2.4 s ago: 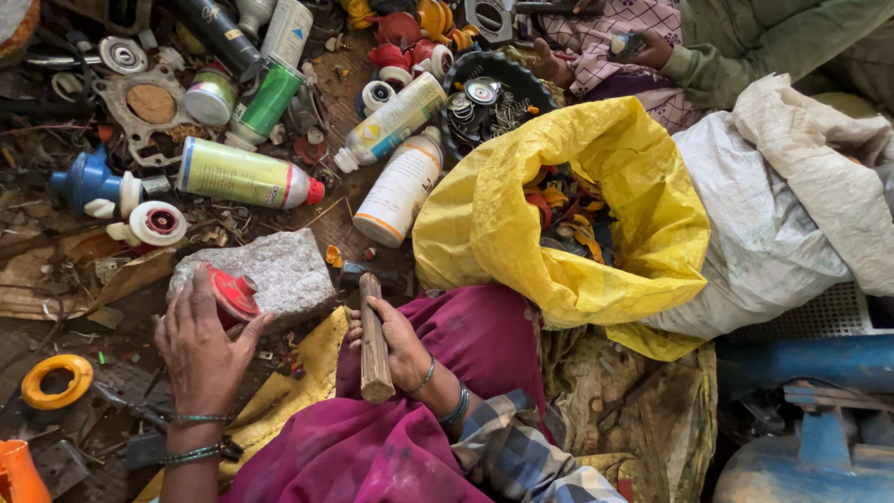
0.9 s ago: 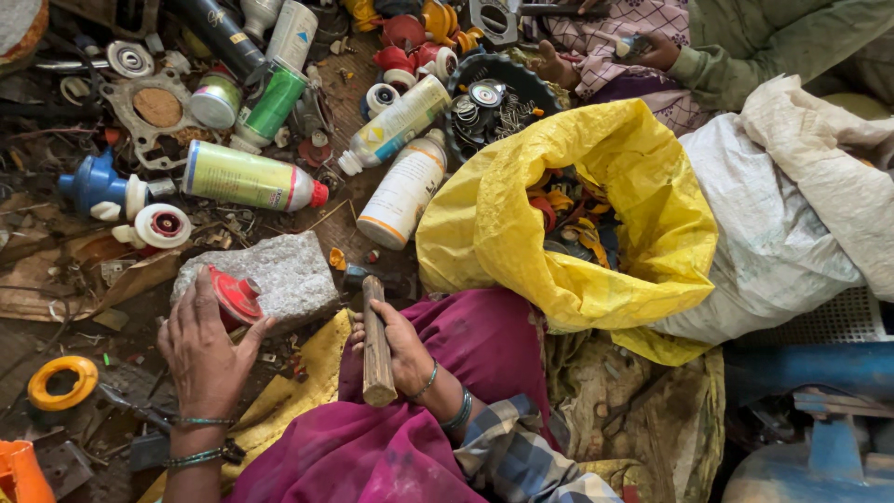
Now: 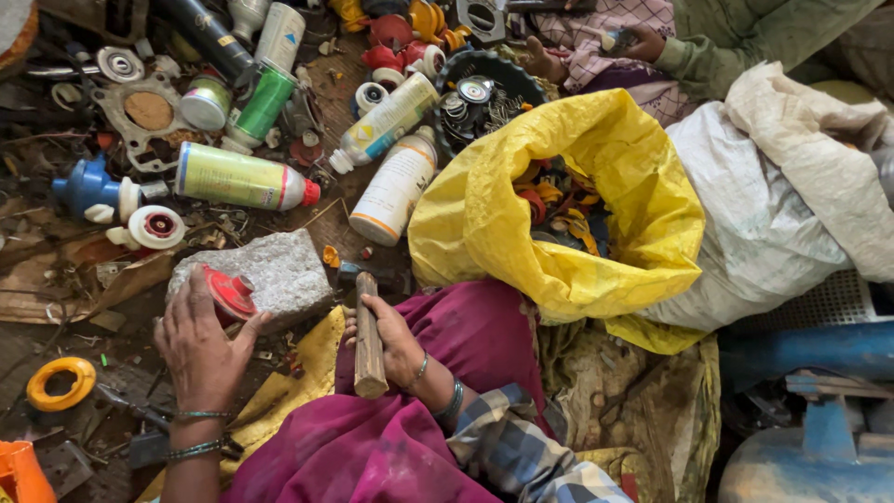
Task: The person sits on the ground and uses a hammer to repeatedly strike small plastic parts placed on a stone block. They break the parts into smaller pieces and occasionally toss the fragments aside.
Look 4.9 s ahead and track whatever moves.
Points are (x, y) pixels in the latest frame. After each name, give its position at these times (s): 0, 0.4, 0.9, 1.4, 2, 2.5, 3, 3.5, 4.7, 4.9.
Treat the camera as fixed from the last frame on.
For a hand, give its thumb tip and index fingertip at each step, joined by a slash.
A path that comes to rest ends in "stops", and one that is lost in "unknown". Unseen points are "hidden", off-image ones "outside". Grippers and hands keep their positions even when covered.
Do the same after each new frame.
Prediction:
wooden-handled hammer: (367, 321) (363, 323) (361, 318) (358, 326) (357, 326) (357, 326) (372, 345) stops
red plastic part with cream cap: (226, 296) (225, 296) (234, 282) (229, 292) (227, 293) (228, 291) (231, 295) (235, 293) (240, 291) (248, 299)
left hand: (270, 317)/(193, 265) (261, 312)/(192, 275) (260, 312)/(195, 272) (262, 316)/(195, 277) (259, 317)/(192, 278) (257, 315)/(186, 272) (261, 318)/(199, 278) (265, 317)/(202, 272) (277, 333)/(206, 269) (278, 328)/(214, 274)
right hand: (364, 294)/(349, 311) (356, 291)/(348, 309) (353, 286)/(341, 304) (350, 295)/(339, 309) (351, 295)/(341, 309) (351, 299)/(342, 307) (866, 405)/(892, 360) outside (343, 296)/(351, 252) (336, 321)/(354, 286)

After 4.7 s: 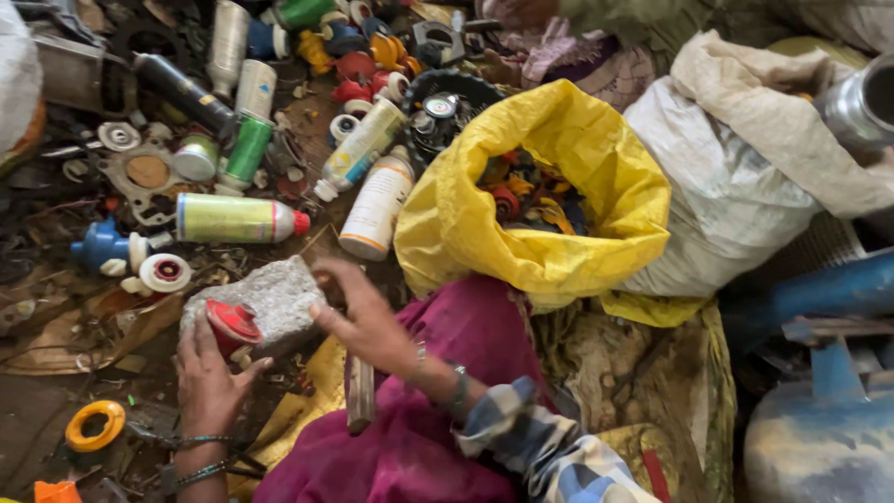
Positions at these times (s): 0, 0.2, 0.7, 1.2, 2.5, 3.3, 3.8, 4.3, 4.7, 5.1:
wooden-handled hammer: (360, 366) (362, 360) (376, 350) (391, 338) (388, 335) (385, 314) (325, 363) (325, 371) (357, 308) (341, 362)
red plastic part with cream cap: (230, 326) (239, 332) (241, 327) (253, 322) (223, 325) (243, 328) (254, 332) (257, 333) (255, 324) (260, 320)
left hand: (271, 361)/(196, 310) (271, 355)/(204, 313) (278, 347)/(212, 310) (282, 338)/(224, 305) (191, 341)/(170, 323) (249, 350)/(197, 316) (242, 358)/(203, 318) (267, 350)/(220, 317) (274, 345)/(221, 320) (275, 343)/(219, 313)
right hand: (316, 311)/(320, 270) (325, 340)/(338, 304) (373, 316)/(393, 298) (378, 313)/(374, 319) (373, 307)/(372, 314) (372, 318)/(377, 294) (328, 396)/(324, 328) (329, 398)/(322, 339) (360, 368)/(372, 305) (339, 374)/(330, 318)

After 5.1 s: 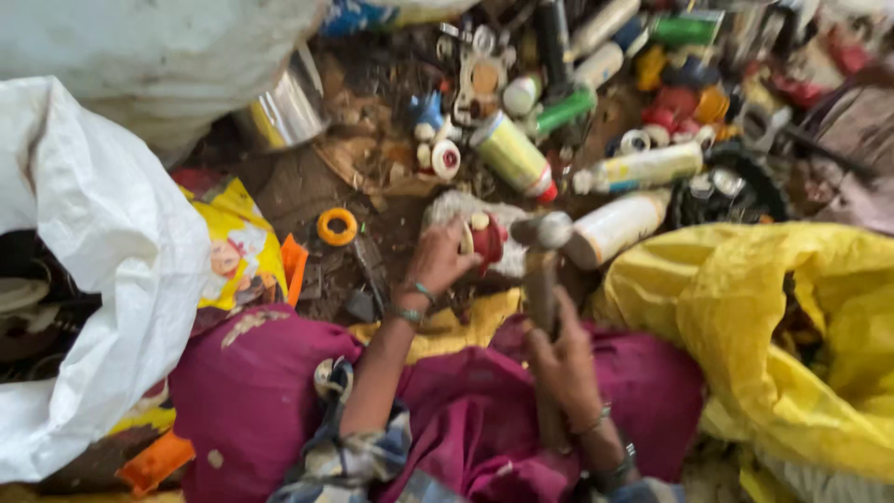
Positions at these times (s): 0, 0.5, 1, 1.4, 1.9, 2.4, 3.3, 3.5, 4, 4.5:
wooden-handled hammer: (543, 314) (530, 303) (714, 278) (640, 285) (565, 289) (537, 294) (589, 289) (779, 291) (552, 285) (562, 329)
red plastic part with cream cap: (482, 238) (477, 236) (477, 233) (478, 233) (484, 234) (479, 236) (473, 230) (474, 233) (473, 236) (492, 222)
right hand: (528, 320)/(550, 276) (515, 314)/(535, 274) (584, 311)/(610, 282) (608, 322)/(623, 300) (543, 309)/(557, 278) (541, 304)/(549, 280) (580, 311)/(589, 293) (706, 323)/(724, 289) (547, 300)/(546, 292) (557, 303)/(550, 314)

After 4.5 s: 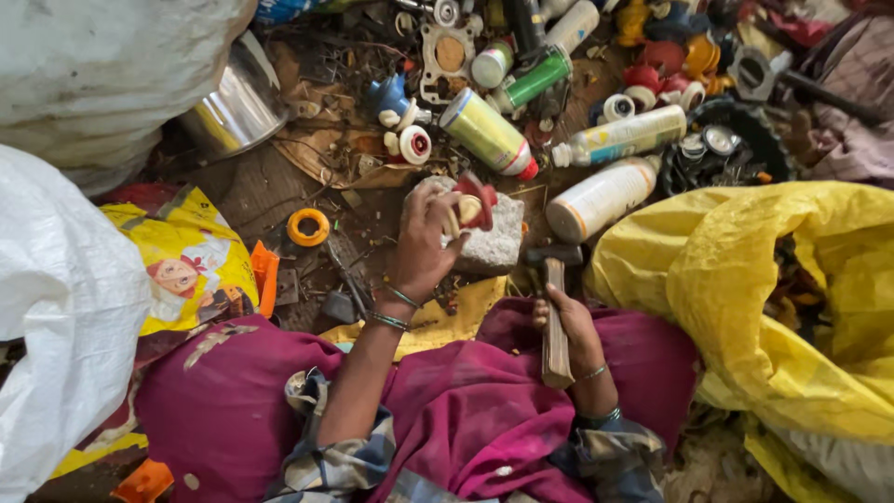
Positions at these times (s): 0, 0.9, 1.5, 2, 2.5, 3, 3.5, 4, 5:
wooden-handled hammer: (556, 310) (563, 319) (574, 273) (722, 263) (651, 266) (530, 282) (549, 270) (539, 309) (533, 318)
red plastic part with cream cap: (471, 207) (464, 225) (462, 229) (462, 225) (461, 222) (461, 218) (466, 222) (433, 215) (436, 205)
left hand: (462, 233)/(453, 198) (466, 254)/(450, 198) (456, 263)/(448, 212) (458, 257)/(448, 208) (457, 255)/(446, 205) (460, 254)/(445, 190) (460, 254)/(451, 206) (438, 252)/(427, 206) (425, 228)/(429, 180)
right hand: (550, 284)/(544, 295) (552, 294)/(545, 301) (546, 313)/(572, 281) (608, 322)/(622, 292) (614, 299)/(613, 297) (517, 304)/(520, 289) (527, 296)/(530, 297) (536, 299)/(530, 308) (532, 291)/(523, 300)

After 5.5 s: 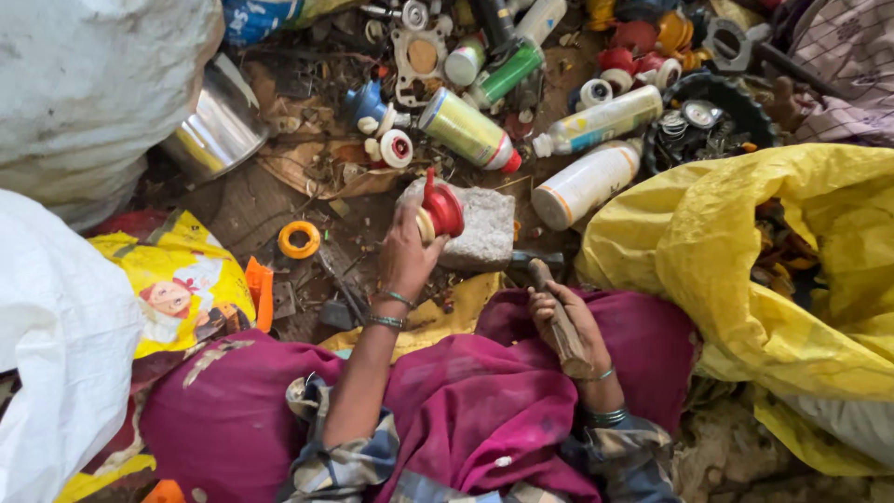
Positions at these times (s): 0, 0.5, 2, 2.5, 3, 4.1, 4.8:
wooden-handled hammer: (553, 307) (546, 305) (536, 287) (548, 245) (742, 266) (527, 281) (536, 305)
left hand: (448, 239)/(419, 192) (442, 249)/(420, 199) (436, 251)/(415, 205) (436, 256)/(417, 207) (433, 254)/(414, 199) (432, 251)/(413, 220) (453, 240)/(431, 190)
right hand: (550, 283)/(534, 288) (529, 311)/(534, 306) (527, 296)/(530, 280) (520, 274)/(514, 274) (770, 258)/(736, 208) (522, 292)/(519, 298) (531, 286)/(522, 299)

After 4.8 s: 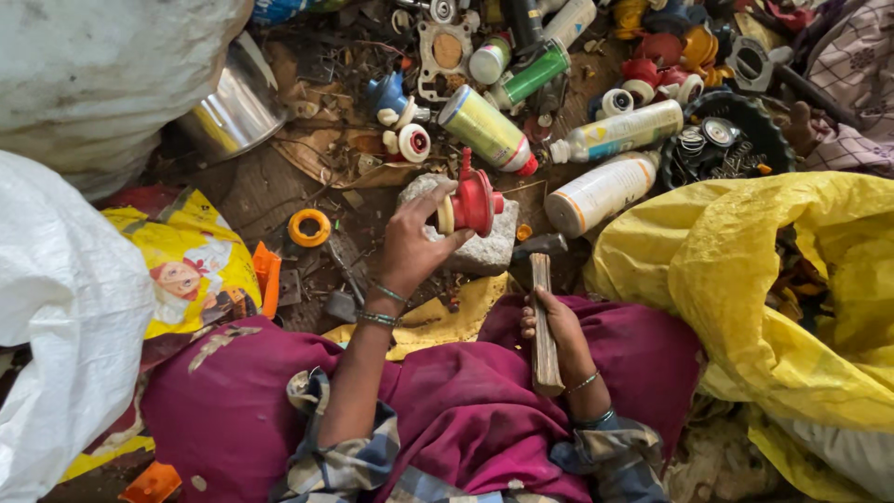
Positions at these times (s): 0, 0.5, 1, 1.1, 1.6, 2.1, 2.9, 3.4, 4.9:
wooden-handled hammer: (543, 307) (546, 310) (549, 299) (561, 293) (509, 287) (547, 271) (696, 231) (783, 278) (771, 268)
red plastic part with cream cap: (469, 204) (451, 212) (453, 215) (451, 214) (452, 214) (458, 215) (458, 214) (459, 213) (453, 208)
left hand: (470, 236)/(453, 184) (453, 224)/(440, 194) (456, 240)/(441, 194) (456, 244)/(439, 196) (457, 243)/(434, 194) (454, 245)/(439, 199) (456, 247)/(442, 193) (455, 242)/(441, 190) (447, 236)/(433, 188)
right hand: (540, 288)/(529, 300) (543, 288)/(531, 299) (535, 296)/(538, 300) (541, 306)/(548, 304) (491, 303)/(499, 293) (528, 295)/(533, 291) (626, 277)/(612, 250) (803, 282)/(771, 246) (794, 292)/(751, 253)

